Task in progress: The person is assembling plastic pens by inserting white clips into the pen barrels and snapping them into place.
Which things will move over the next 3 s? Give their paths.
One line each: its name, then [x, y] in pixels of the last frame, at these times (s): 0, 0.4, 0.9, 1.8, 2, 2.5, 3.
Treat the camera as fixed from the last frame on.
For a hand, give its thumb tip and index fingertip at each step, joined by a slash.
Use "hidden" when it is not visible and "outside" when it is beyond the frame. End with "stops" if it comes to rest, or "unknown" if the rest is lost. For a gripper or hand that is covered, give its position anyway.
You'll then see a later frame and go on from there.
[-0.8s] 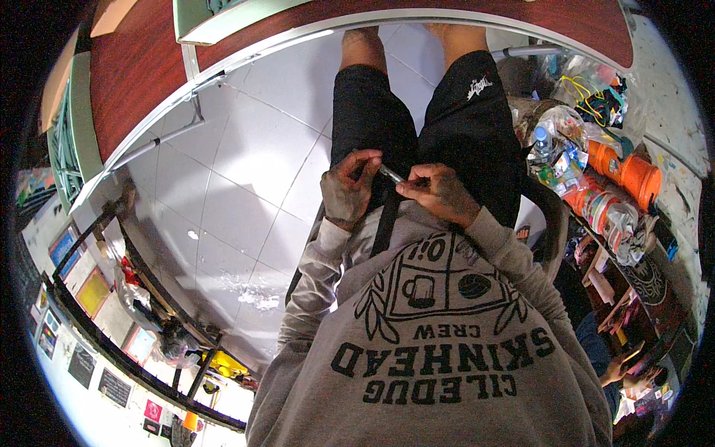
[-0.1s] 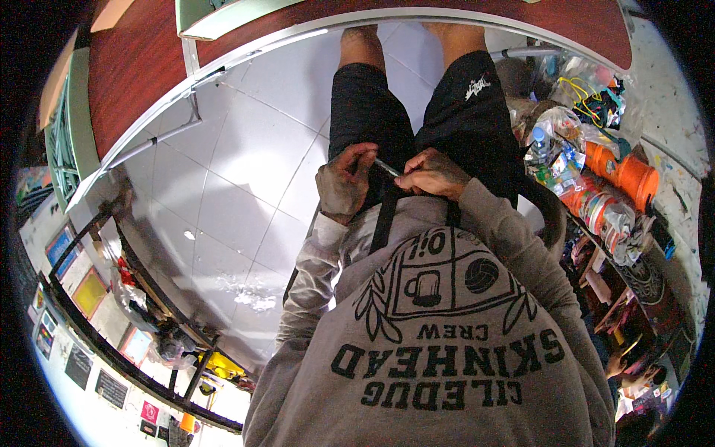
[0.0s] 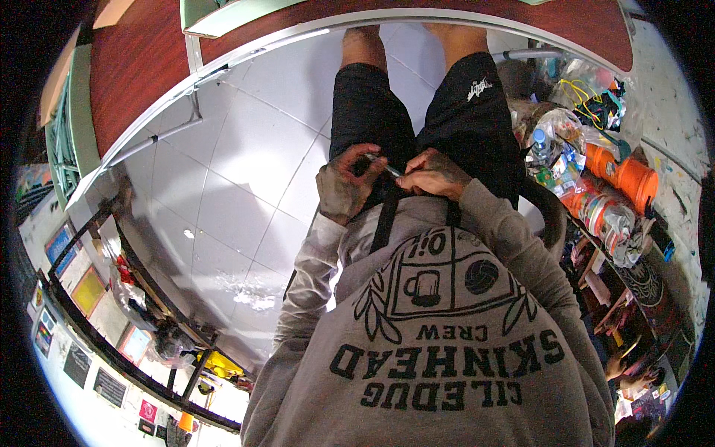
mint green pen barrel: [390, 169] [386, 166] [385, 165] [383, 129] [384, 132] [376, 125] [380, 124]
left hand: [384, 162]/[375, 151] [389, 166]/[375, 148] [386, 167]/[372, 148] [385, 130]/[372, 113] [387, 131]/[396, 133] [384, 130]/[394, 125] [389, 133]/[393, 125]
right hand: [399, 184]/[406, 187] [398, 187]/[410, 186] [400, 193]/[413, 186] [415, 159]/[401, 162] [423, 151]/[411, 144] [419, 186]/[413, 178] [429, 191]/[424, 178]

